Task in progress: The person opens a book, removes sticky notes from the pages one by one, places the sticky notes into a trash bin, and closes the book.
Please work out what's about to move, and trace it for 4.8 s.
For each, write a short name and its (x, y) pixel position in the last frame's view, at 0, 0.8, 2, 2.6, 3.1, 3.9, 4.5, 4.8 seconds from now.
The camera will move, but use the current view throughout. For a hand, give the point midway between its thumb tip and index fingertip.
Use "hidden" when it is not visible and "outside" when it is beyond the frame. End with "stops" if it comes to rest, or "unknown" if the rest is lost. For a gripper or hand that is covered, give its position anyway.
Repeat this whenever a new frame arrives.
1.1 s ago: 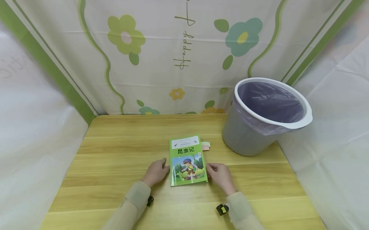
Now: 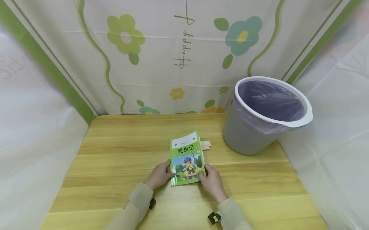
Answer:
green illustrated paperback book: (187, 160) (186, 160) (175, 160) stops
left hand: (172, 168) (158, 159) (138, 156) (147, 154) (154, 152) (167, 148) (169, 153) (168, 155)
right hand: (200, 173) (186, 167) (166, 178) (162, 183) (160, 187) (158, 189) (179, 178) (189, 170)

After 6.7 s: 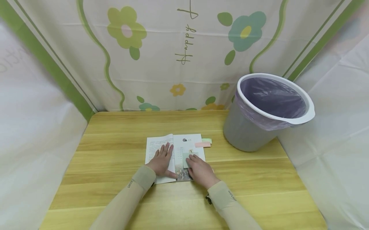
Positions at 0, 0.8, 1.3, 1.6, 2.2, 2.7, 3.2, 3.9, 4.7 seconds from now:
pale green square sticky note: (189, 159) (190, 158) (191, 156) (191, 157) (192, 153) (193, 152) (197, 150) (203, 147) (210, 147)
right hand: (187, 165) (188, 163) (191, 160) (193, 159) (195, 154) (197, 153) (201, 150) (207, 147) (214, 148)

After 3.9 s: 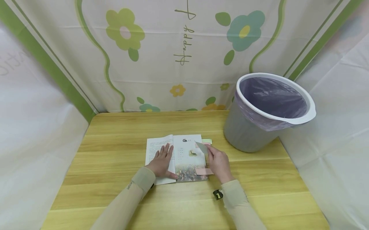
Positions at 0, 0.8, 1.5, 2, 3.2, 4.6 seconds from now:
pale green square sticky note: (202, 148) (209, 148) (219, 149) (234, 145) (291, 96) (267, 97)
right hand: (207, 148) (213, 149) (224, 150) (241, 149) (308, 100) (278, 96)

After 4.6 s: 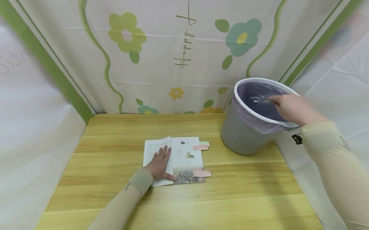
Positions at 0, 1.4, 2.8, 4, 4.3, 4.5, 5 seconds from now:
right hand: (274, 100) (281, 88) (235, 151) (215, 173) (211, 174) (208, 175) (206, 176)

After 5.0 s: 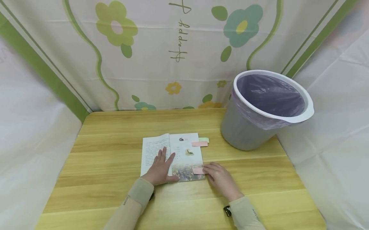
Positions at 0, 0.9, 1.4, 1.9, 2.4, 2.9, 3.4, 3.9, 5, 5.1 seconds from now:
pink sticky note strip: (201, 171) (200, 170) (200, 169) (203, 167) (213, 155) (225, 142) (251, 122) (267, 104) (277, 90) (277, 90)
right hand: (205, 174) (204, 174) (203, 174) (209, 171) (220, 159) (236, 146) (265, 125) (282, 105) (288, 91) (288, 91)

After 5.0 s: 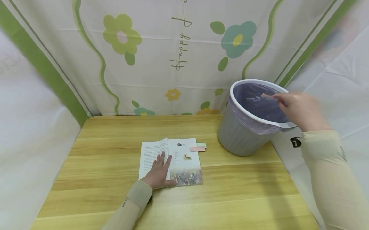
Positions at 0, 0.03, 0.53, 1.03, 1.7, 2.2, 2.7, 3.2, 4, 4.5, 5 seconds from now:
pink sticky note strip: (270, 97) (270, 97) (264, 99) (260, 106) hidden hidden hidden hidden hidden hidden hidden
right hand: (280, 98) (280, 99) (272, 102) (266, 105) (266, 106) (268, 101) (265, 101) (252, 115) (227, 138) (212, 149) (203, 156)

